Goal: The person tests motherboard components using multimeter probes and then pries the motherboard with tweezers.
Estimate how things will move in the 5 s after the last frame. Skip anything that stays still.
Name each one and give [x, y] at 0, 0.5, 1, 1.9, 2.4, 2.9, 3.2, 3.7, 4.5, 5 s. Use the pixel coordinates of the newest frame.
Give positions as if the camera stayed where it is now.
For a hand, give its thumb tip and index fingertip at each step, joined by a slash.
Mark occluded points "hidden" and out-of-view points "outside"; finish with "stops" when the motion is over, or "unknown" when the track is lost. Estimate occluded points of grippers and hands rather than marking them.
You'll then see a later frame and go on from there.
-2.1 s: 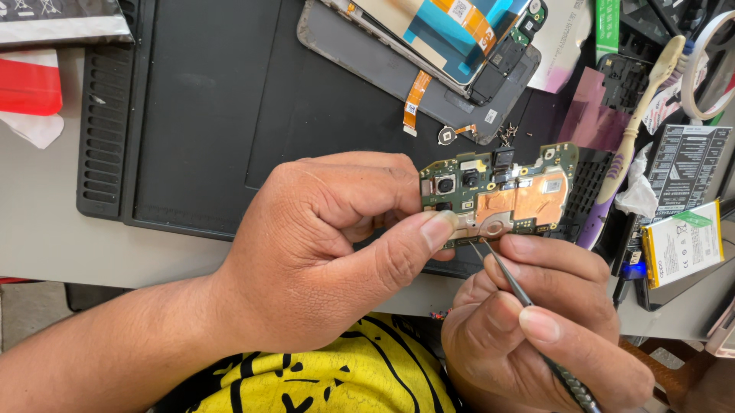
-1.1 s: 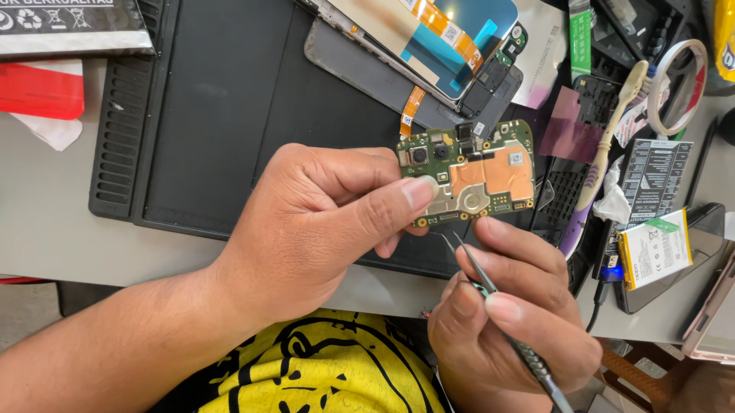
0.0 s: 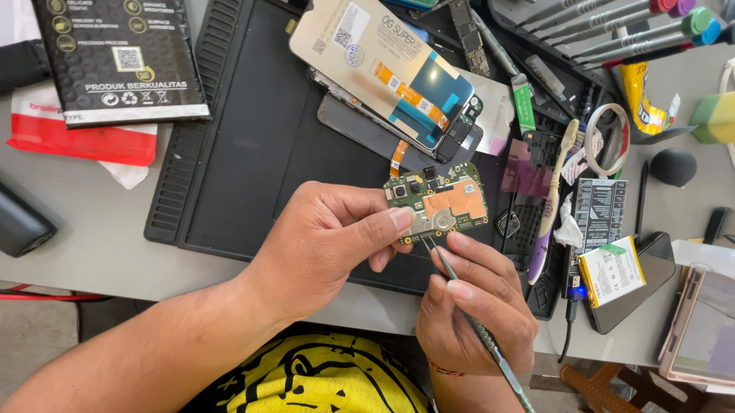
green phone motherboard with copper shield: [436, 203] [436, 204] [435, 205] [431, 202] [428, 199] [427, 198] [435, 200] [435, 241] outside outside
metal tweezers with patterned grip: [479, 325] [471, 323] [484, 324] [474, 321] [468, 322] [468, 320] [481, 325] [554, 330] outside outside
left hand: [408, 214]/[396, 259] [409, 213]/[396, 257] [410, 213]/[392, 262] [405, 213]/[396, 257] [404, 211]/[397, 257] [404, 210]/[397, 254] [411, 218]/[400, 256] [431, 289]/[419, 279] outside outside
right hand: [438, 279]/[459, 287] [431, 277]/[451, 281] [447, 283]/[464, 285] [440, 284]/[458, 288] [433, 274]/[446, 283] [437, 284]/[455, 288] [454, 296]/[474, 296] [530, 314]/[540, 293] outside outside

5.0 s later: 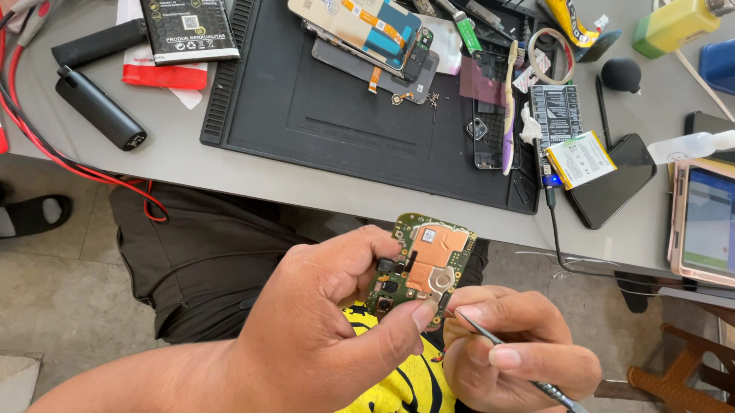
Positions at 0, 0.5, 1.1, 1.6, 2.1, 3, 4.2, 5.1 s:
green phone motherboard with copper shield: [421, 271] [447, 275] [445, 272] [446, 271] [442, 267] [434, 260] [422, 257] [418, 258]
metal tweezers with patterned grip: [519, 360] [543, 365] [547, 358] [546, 336] [526, 303] [562, 336] [499, 346] [491, 346]
left hand: [427, 309]/[418, 288] [444, 314]/[431, 293] [441, 304]/[428, 284] [438, 300]/[430, 286] [432, 297]/[427, 285] [433, 294]/[427, 283] [421, 284]/[415, 282] [417, 283]/[419, 279]
right hand: [476, 345]/[512, 356] [501, 350]/[529, 359] [495, 340]/[525, 346] [491, 329]/[520, 328] [488, 310]/[511, 306] [518, 327]/[535, 316] [459, 333]/[482, 327] [461, 328]/[478, 333]

